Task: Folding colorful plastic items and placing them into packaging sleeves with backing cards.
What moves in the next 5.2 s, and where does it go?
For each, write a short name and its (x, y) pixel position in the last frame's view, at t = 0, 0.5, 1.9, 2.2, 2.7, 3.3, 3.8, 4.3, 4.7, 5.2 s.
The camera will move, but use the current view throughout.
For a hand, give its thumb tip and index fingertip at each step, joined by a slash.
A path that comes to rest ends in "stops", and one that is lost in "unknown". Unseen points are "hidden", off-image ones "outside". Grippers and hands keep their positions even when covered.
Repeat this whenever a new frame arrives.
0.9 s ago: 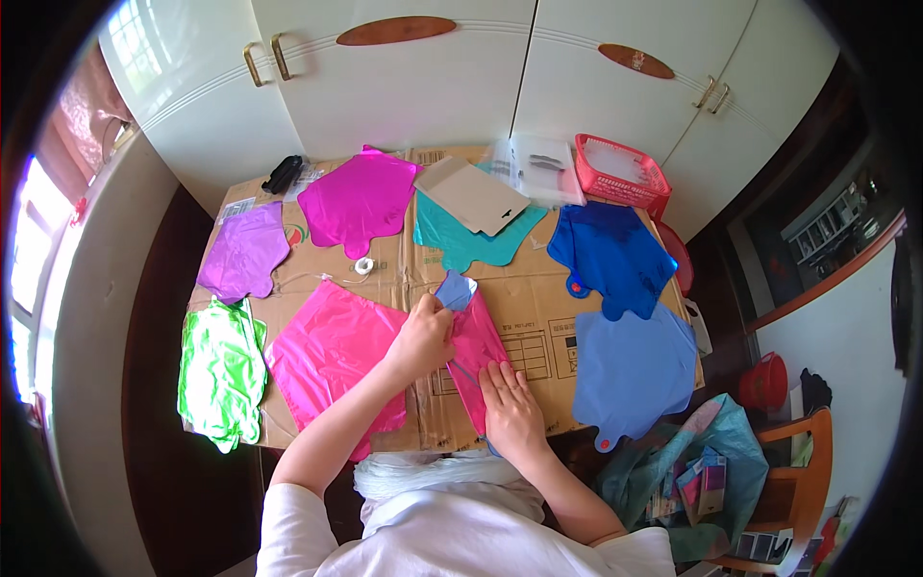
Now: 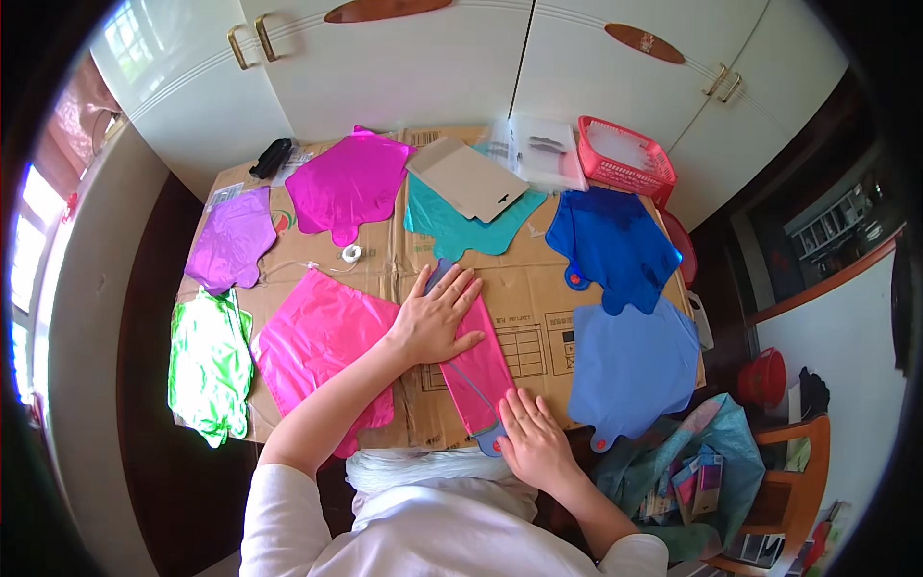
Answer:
pink and blue folded foil balloon bundle: (475, 364) (479, 366) (469, 349) (464, 342) (462, 346) (469, 373) (477, 382) (480, 384) (481, 386) (474, 400)
left hand: (482, 333)/(478, 277) (479, 331)/(479, 276) (454, 352)/(431, 332) (448, 346)/(424, 334) (448, 347)/(425, 339) (435, 353)/(439, 343) (435, 365)/(448, 351) (433, 371)/(448, 354) (442, 404)/(454, 363) (447, 448)/(458, 389)
right hand: (500, 439)/(503, 402) (498, 351)/(493, 334) (482, 392)/(472, 371) (474, 379)/(464, 358) (472, 380)/(470, 354) (478, 380)/(481, 338) (497, 359)/(494, 331) (495, 353)/(477, 343) (500, 364)/(480, 346) (505, 431)/(487, 393)

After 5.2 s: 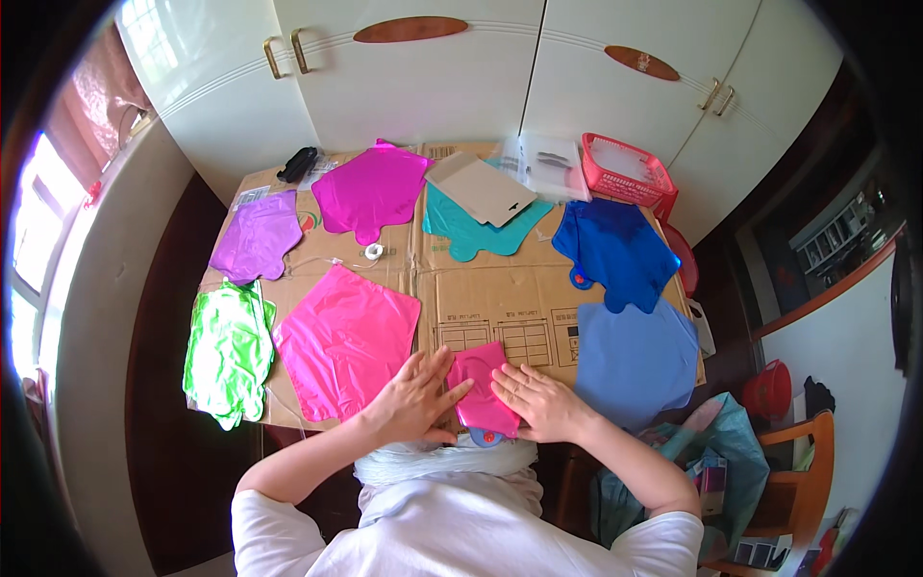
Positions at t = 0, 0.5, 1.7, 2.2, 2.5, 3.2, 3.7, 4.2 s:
pink and blue folded foil balloon bundle: (485, 389) (486, 411) (489, 357) (492, 363) (486, 368) (480, 367) (479, 401) hidden
left hand: (457, 436)/(470, 379) (458, 428)/(464, 408) (457, 351)/(450, 346) (450, 371)/(452, 364) (451, 372)/(453, 363) (444, 376)/(448, 369) (437, 180)/(431, 171) (454, 194)/(442, 177)
right hand: (513, 422)/(497, 383) (516, 409)/(506, 392) (503, 318)/(498, 315) (501, 324)/(496, 320) (496, 346)/(489, 326) (477, 407)/(477, 344) (477, 446)/(479, 380) unknown

